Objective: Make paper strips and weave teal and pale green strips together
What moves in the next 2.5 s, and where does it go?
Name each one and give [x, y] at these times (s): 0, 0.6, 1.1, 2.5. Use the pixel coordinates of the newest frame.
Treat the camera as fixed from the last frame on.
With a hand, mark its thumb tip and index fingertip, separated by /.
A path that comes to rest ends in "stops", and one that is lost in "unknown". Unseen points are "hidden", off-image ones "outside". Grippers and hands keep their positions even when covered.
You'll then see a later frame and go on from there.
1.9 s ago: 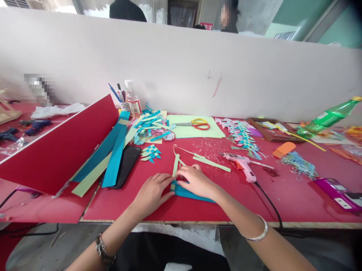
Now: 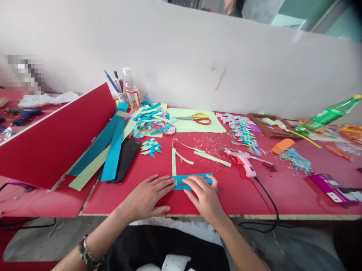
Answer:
left hand: [170, 210]/[178, 185] [169, 215]/[178, 185] [168, 216]/[178, 185] [174, 186]/[176, 186]

